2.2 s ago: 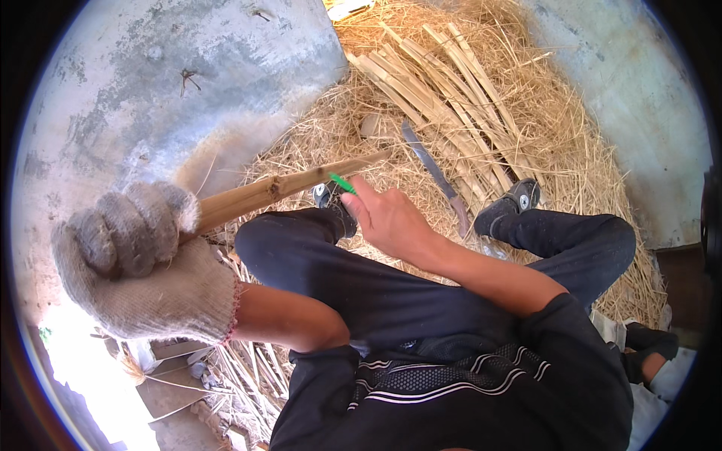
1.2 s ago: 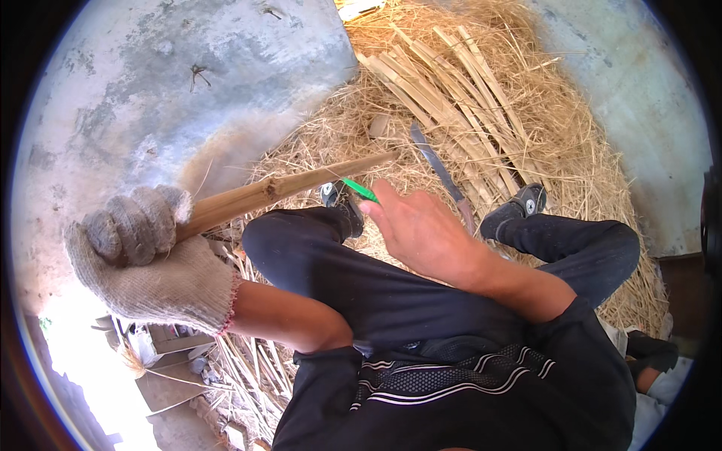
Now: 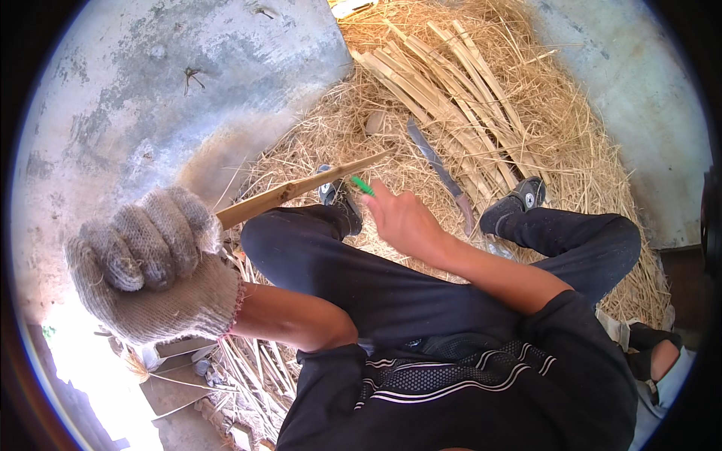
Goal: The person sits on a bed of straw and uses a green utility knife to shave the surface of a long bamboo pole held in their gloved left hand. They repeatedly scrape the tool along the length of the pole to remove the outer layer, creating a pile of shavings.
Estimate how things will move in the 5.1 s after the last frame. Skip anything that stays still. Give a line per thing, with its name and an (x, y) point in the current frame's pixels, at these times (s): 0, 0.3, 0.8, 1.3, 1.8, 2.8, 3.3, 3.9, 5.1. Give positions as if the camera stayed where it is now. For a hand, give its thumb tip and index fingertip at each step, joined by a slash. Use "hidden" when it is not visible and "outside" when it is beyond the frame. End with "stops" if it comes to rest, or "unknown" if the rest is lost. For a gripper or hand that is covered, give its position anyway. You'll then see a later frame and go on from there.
long bamboo pole: (291, 189) (295, 192) (284, 185) (276, 180) (276, 188) (285, 194) (291, 197) (317, 203) (342, 166)
green-handled utility knife: (358, 182) (344, 188) (344, 173) (362, 171) (372, 173) (356, 182) (335, 188) (345, 196) (437, 187)
left hand: (76, 243)/(130, 295) (81, 242)/(130, 294) (92, 219)/(130, 264) (106, 200)/(134, 247) (107, 227)/(139, 266) (152, 247)/(176, 261) (148, 242)/(178, 256) (155, 245)/(196, 272) (147, 213)/(192, 234)
right hand: (366, 199)/(378, 196) (356, 207)/(369, 204) (355, 188)/(365, 182) (368, 187)/(378, 185) (372, 193)/(388, 188) (363, 198)/(378, 196) (348, 208)/(361, 197) (360, 219)/(371, 207) (431, 191)/(436, 190)

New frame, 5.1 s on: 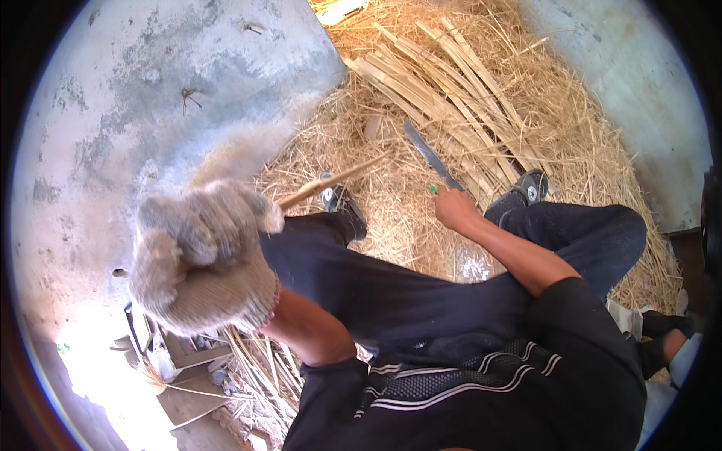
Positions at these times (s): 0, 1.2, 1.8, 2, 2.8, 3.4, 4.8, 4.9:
long bamboo pole: (314, 188) (295, 197) (293, 178) (285, 184) (256, 219) (278, 198) (241, 219) (248, 222)
green-handled utility knife: (433, 189) (384, 185) (361, 176) (333, 185) (358, 158) (344, 189) (324, 200) (366, 191)
left hand: (148, 245)/(188, 259) (142, 235)/(176, 248) (131, 191)/(164, 218) (126, 199)/(159, 214) (49, 310)/(60, 288) (81, 245)/(113, 253) (100, 253)/(113, 252) (103, 250)/(118, 250)
right hand: (428, 194)/(433, 192) (386, 195)/(392, 189) (364, 183)/(373, 173) (346, 194)/(353, 184) (366, 188)/(369, 187) (349, 208)/(357, 197) (346, 199)/(349, 190) (379, 187)/(379, 180)

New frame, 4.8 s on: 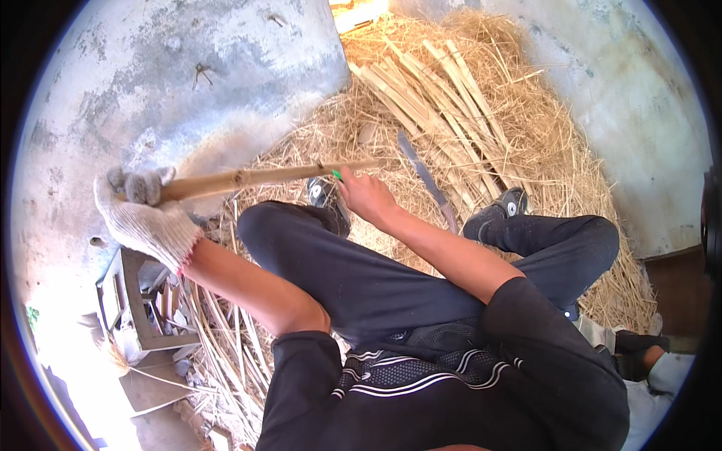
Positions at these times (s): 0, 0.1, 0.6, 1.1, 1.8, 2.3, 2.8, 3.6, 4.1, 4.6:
long bamboo pole: (255, 177) (264, 178) (274, 142) (276, 132) (276, 140) (270, 129) (289, 88) (315, 43) (319, 37) (329, 35)
green-handled utility knife: (336, 174) (372, 177) (348, 149) (387, 158) (381, 154) (407, 163) (458, 214) stops
machete with wooden handle: (428, 182) (428, 182) (428, 182) (428, 182) (428, 182) (428, 182) (433, 179) (435, 174) (480, 83) (415, 150)
left hand: (104, 180)/(118, 182) (110, 176)/(125, 179) (115, 101)/(132, 111) (117, 99)/(134, 125) (113, 103)/(135, 117) (74, 86)/(88, 105) unknown
right hand: (345, 188)/(349, 181) (377, 182)/(378, 177) (350, 170)/(356, 163) (393, 182)/(399, 175) (383, 171)/(387, 165) (387, 164)/(391, 180) (441, 209)/(447, 208) (448, 201)/(453, 204) (458, 134)/(466, 138) (423, 181)/(421, 178)

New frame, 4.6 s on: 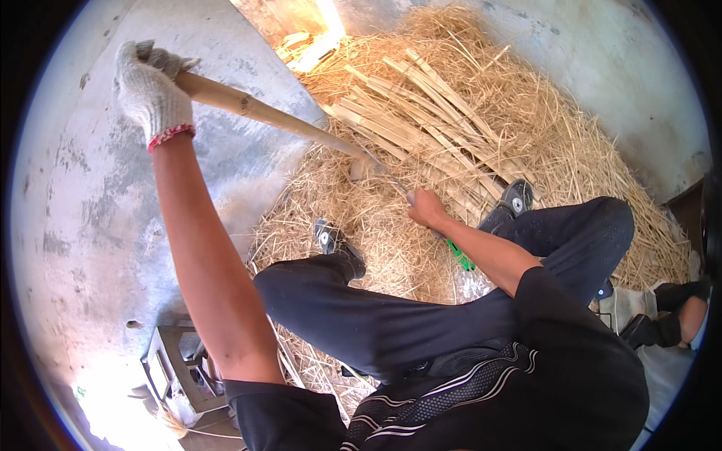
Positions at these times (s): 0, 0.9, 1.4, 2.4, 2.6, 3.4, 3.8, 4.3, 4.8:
long bamboo pole: (262, 112) (265, 110) (260, 123) (254, 156) (248, 164) (252, 191) (253, 206) (255, 207) (263, 207)
green-handled utility knife: (458, 253) hidden hidden (449, 235) (445, 236) (268, 208) (257, 224) (255, 222) (261, 208)
machete with wooden handle: (395, 183) (391, 170) (406, 184) (417, 203) stops
left hand: (136, 44)/(149, 50) (135, 45)/(141, 50) (124, 70)/(129, 84) (107, 149)/(110, 161) (101, 156)/(107, 172) (102, 211)/(126, 213) (109, 244)/(136, 241) (108, 250)/(135, 245) (108, 247)/(150, 256)
right hand: (414, 208)/(413, 205) (406, 207)/(408, 201) (420, 210)/(422, 207) (455, 247)/(456, 247) (451, 249)/(451, 249) (342, 212)/(344, 204) (301, 233)/(313, 226) (313, 223)/(323, 217) (323, 210)/(331, 205)

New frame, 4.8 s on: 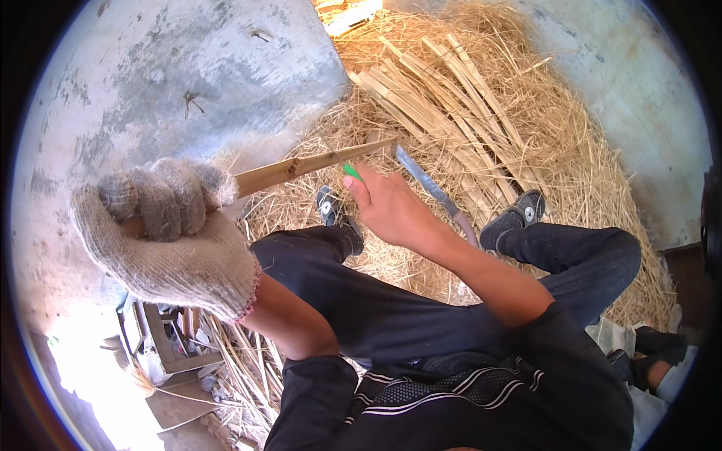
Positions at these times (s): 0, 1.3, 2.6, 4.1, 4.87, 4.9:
long bamboo pole: (297, 167) (291, 163) (253, 229) (256, 234) (246, 230) (248, 227)
green-handled utility knife: (347, 169) (390, 163) (381, 156) (310, 220) (361, 205) (372, 203)
left hand: (82, 200)/(135, 216) (92, 184)/(130, 221) (56, 313)/(70, 276) (64, 270)/(113, 312) (62, 280)/(96, 275) (61, 277)/(96, 269)
right hand: (347, 181)/(354, 177) (379, 171)/(385, 169) (395, 180)/(409, 204) (329, 257)/(338, 240) (364, 226)/(372, 218) (371, 222)/(379, 216)

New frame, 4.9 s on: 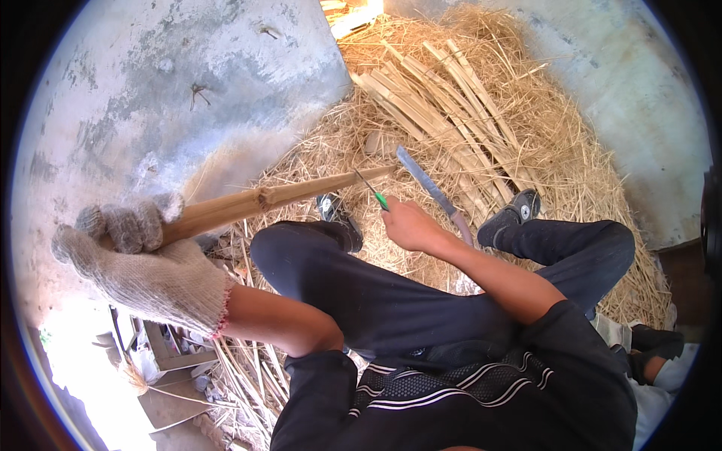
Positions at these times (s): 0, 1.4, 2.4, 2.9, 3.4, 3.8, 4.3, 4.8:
long bamboo pole: (271, 197) (283, 189) (282, 183) (297, 180) (283, 177) (275, 179) (269, 183) (271, 192)
green-handled utility knife: (377, 195) (341, 204) (377, 191) (375, 194) (346, 198) (345, 194) (354, 189) (325, 190)
left hand: (63, 236)/(104, 230) (91, 169)/(142, 223) (98, 156)/(144, 217) (80, 193)/(147, 221) (89, 168)/(144, 209) (89, 167)/(139, 210) (97, 165)/(132, 209) (99, 169)/(137, 220)
right hand: (377, 213)/(383, 208) (349, 228)/(352, 216) (375, 207)/(381, 201) (381, 211)/(386, 206) (359, 212)/(365, 205) (360, 209)/(364, 204) (356, 202)/(365, 199) (345, 200)/(347, 189)

